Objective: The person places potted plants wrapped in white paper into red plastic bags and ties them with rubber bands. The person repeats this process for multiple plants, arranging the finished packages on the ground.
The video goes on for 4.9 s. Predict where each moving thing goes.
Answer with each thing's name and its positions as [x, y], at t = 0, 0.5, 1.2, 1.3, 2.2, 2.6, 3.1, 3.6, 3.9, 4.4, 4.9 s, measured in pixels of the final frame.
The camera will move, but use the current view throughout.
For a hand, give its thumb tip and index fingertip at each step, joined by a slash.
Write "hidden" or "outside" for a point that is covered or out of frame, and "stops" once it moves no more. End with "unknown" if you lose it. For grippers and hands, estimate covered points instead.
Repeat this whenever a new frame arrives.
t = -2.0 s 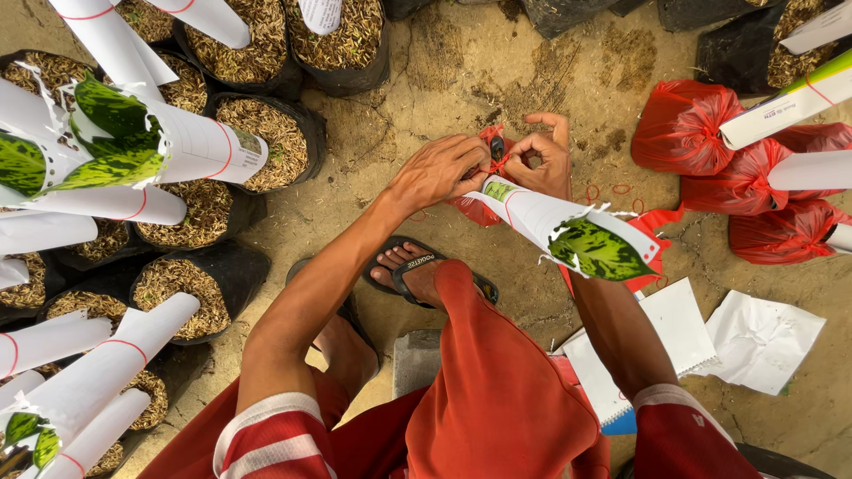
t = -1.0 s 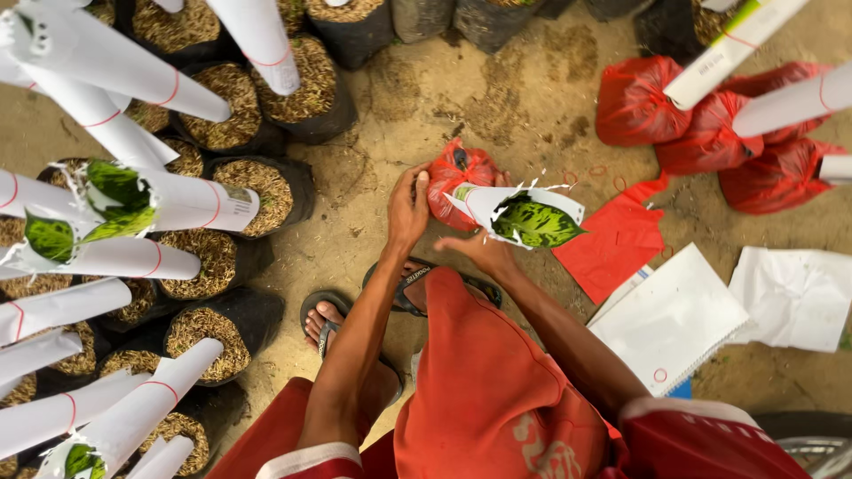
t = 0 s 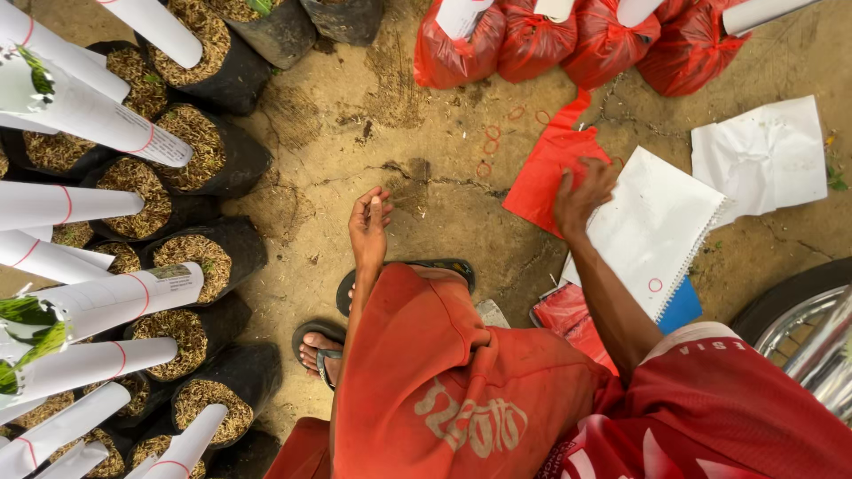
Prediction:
red plastic bag: hidden hidden hidden hidden hidden [421, 186] [427, 187] [345, 181] [269, 164] [342, 216] [287, 219]
bunch of red plastic bags: [552, 173] [545, 177] [439, 191] [453, 188] [500, 192] [581, 202] [523, 169] stops
left hand: [376, 198]/[380, 188] [390, 193]/[393, 180] [362, 179]/[369, 183] [349, 181]/[358, 185] [418, 196]/[415, 184] [387, 196]/[373, 206] [407, 223]/[388, 199] [345, 159]/[323, 175] [266, 64]/[225, 108] [275, 181]/[247, 177] [214, 289]/[185, 282]
right hand: [566, 171]/[583, 159] [571, 162]/[571, 153] [486, 166]/[505, 172] [515, 167]/[530, 169] [550, 142]/[573, 148] [569, 146]/[591, 146] [502, 171]/[492, 153] [531, 147]/[545, 86] [359, 213]/[442, 140] [369, 192]/[400, 187] [361, 162]/[365, 142]

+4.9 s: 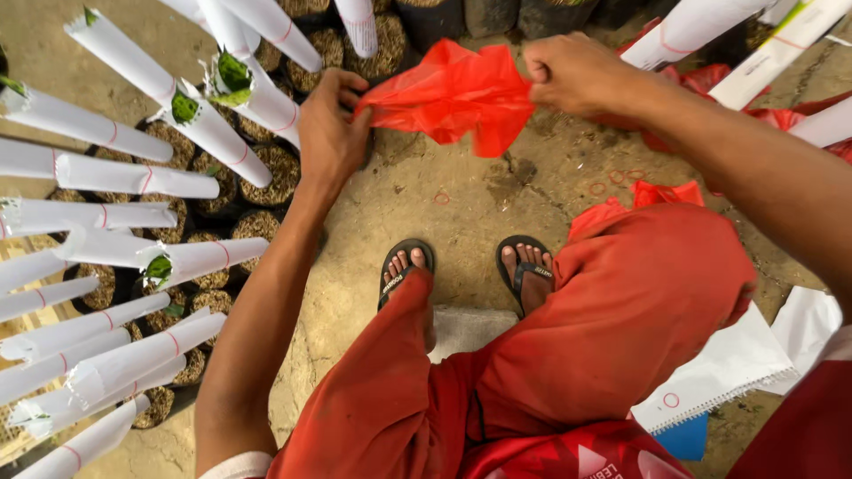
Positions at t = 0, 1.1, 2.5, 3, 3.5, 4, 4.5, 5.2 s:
paper-wrapped plant in black polybag: [365, 43] [365, 43] [365, 43] [365, 43] outside [407, 20] [443, 52] [444, 48]
red plastic bag: [453, 96] [481, 152] [467, 146] [462, 150] [460, 146] [465, 150] [441, 147] [447, 151]
left hand: [371, 108]/[361, 86] [448, 92]/[450, 90] [430, 136]/[424, 135] [431, 147]/[412, 145] [428, 164]/[432, 159] [433, 146]/[424, 123] [437, 150]/[417, 106] [435, 159]/[416, 125]
right hand: [532, 95]/[546, 81] [550, 218]/[543, 194] [503, 141]/[500, 139] [487, 131]/[511, 117] [432, 47]/[431, 57] [497, 88]/[491, 97] [507, 124]/[512, 133] [492, 126]/[489, 128]

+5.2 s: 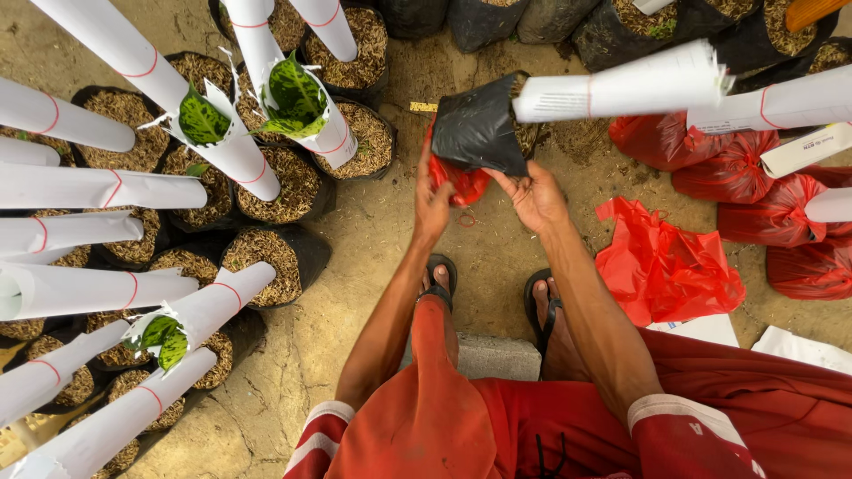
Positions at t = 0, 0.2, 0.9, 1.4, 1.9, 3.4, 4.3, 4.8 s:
paper-wrapped plant in black polybag: [526, 106] [536, 123] [489, 133] [479, 140] [482, 151] [522, 225] [503, 202] [498, 179]
red plastic bag: [459, 181] [457, 180] [464, 192] [461, 194] [472, 193] [460, 208] [466, 209] [472, 217]
left hand: [446, 189]/[425, 146] [446, 183]/[427, 135] [439, 179]/[435, 132] [434, 185]/[412, 159] [424, 148]/[410, 148] [458, 161]/[465, 174] [461, 149]/[458, 150] [449, 177]/[453, 188]
right hand: [515, 163]/[514, 167] [518, 165]/[505, 168] [518, 174]/[509, 177] [518, 166]/[513, 158] [523, 152]/[517, 149] [547, 175]/[535, 183] [522, 181]/[524, 154] [547, 183]/[537, 174]

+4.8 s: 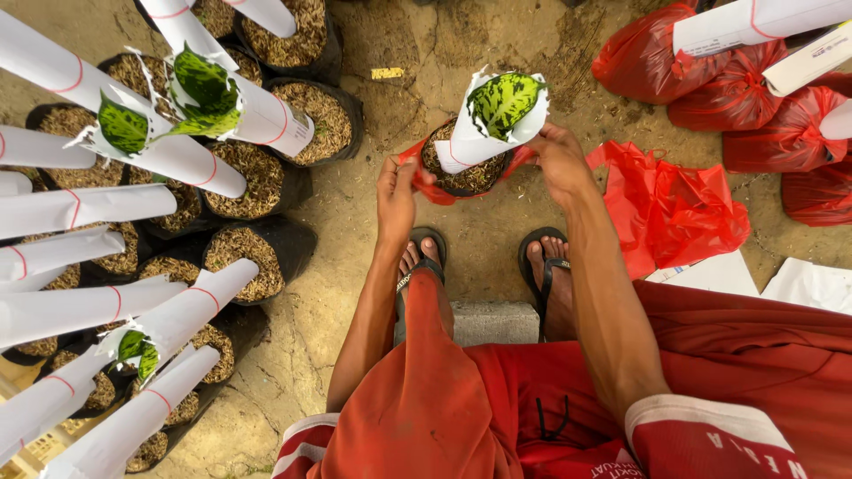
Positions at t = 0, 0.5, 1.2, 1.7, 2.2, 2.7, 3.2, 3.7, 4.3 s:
paper-wrapped plant in black polybag: [469, 144] [473, 103] [471, 148] [471, 117] [476, 116] [481, 118] [483, 115] [481, 121] [478, 129]
red plastic bag: [446, 190] [456, 158] [432, 139] [435, 130] [455, 145] [442, 128] [458, 157] [465, 153] [453, 157]
left hand: [410, 152]/[418, 163] [416, 112]/[409, 102] [469, 196]/[450, 191] [465, 165]/[471, 154] [457, 150]/[445, 133] [452, 173]/[451, 136] [460, 170]/[449, 129] [465, 173]/[452, 152] [461, 186]/[447, 174]
right hand: [523, 139]/[510, 131] [509, 118]/[513, 111] [472, 185]/[479, 174] [489, 156]/[485, 146] [476, 171]/[468, 170] [483, 188]/[469, 179] [478, 176]/[461, 179] [473, 152]/[481, 155] [469, 171]/[473, 178]

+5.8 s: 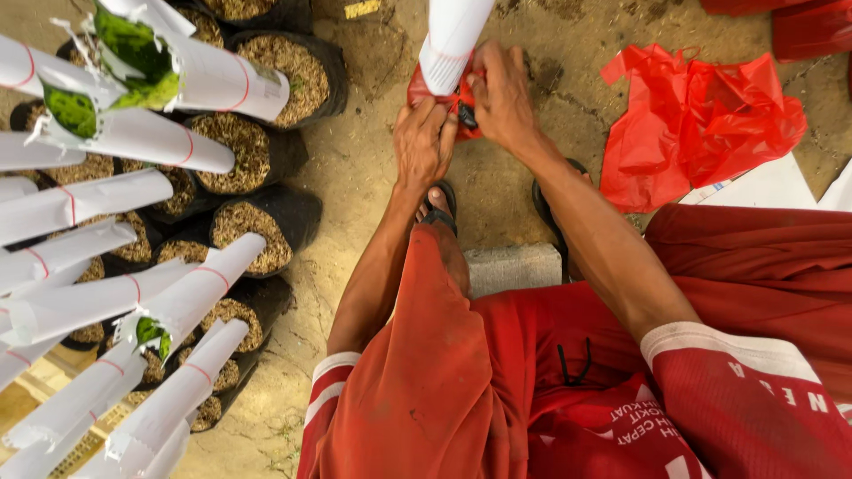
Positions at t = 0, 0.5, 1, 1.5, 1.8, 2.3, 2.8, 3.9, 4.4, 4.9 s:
paper-wrapped plant in black polybag: [446, 67] [453, 64] [470, 65] [466, 69] [467, 75] [461, 79] [469, 81] [471, 80] [482, 78] outside
red plastic bag: [446, 104] [443, 97] [456, 94] [458, 100] [458, 105] [443, 105] [449, 113] [452, 107] [464, 111] [507, 30]
left hand: [451, 116]/[442, 127] [454, 103]/[458, 116] [470, 110]/[465, 107] [462, 108]/[445, 106] [458, 115]/[456, 110] [467, 117]/[444, 116] [459, 122]/[443, 121] [455, 123]/[451, 123] [428, 117]/[419, 108] [428, 121]/[430, 100]
right hand: [477, 78]/[480, 70] [476, 91]/[480, 98] [484, 103]/[485, 98] [481, 118]/[472, 116] [481, 126]/[474, 119] [475, 114]/[475, 117] [482, 117]/[478, 118] [482, 116]/[479, 104] [464, 152]/[501, 74] [487, 51]/outside

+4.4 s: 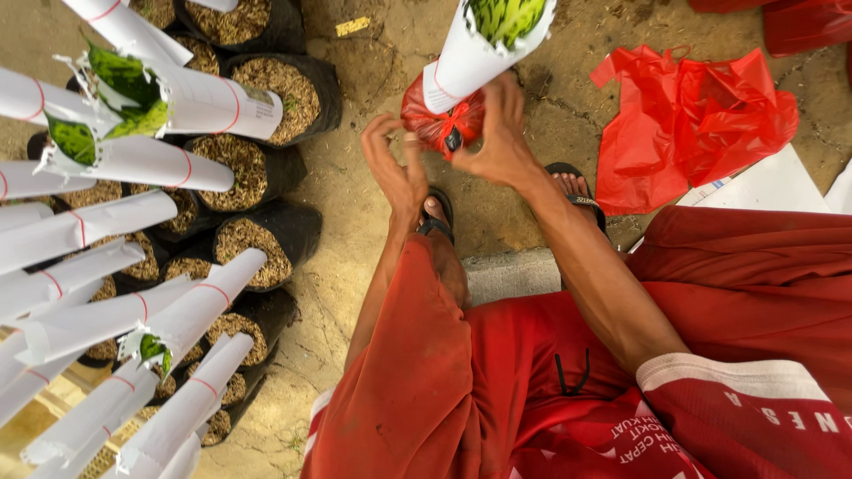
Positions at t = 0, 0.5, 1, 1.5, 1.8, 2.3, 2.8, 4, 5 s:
paper-wrapped plant in black polybag: [455, 88] outside outside stops
red plastic bag: [442, 120] [477, 39] outside stops
red plastic bag: hidden hidden hidden [494, 87] [462, 117] [427, 109] [443, 106] [428, 97] [449, 75]
left hand: [409, 128]/[401, 120] [409, 132]/[412, 112] [433, 134]/[449, 126] [480, 108]/[475, 90] [446, 83]/[430, 65] [431, 87]/[436, 76] [407, 76]/[410, 74] [448, 93]/[413, 99] [420, 105]/[424, 100]
right hand: [449, 159]/[477, 82] [464, 60]/outside [624, 34]/[648, 20] [506, 71]/[526, 82] [469, 92]/[481, 104] [461, 109]/[453, 46] [477, 68]/[491, 101] [454, 86]/[453, 83] [474, 41]/[482, 53]

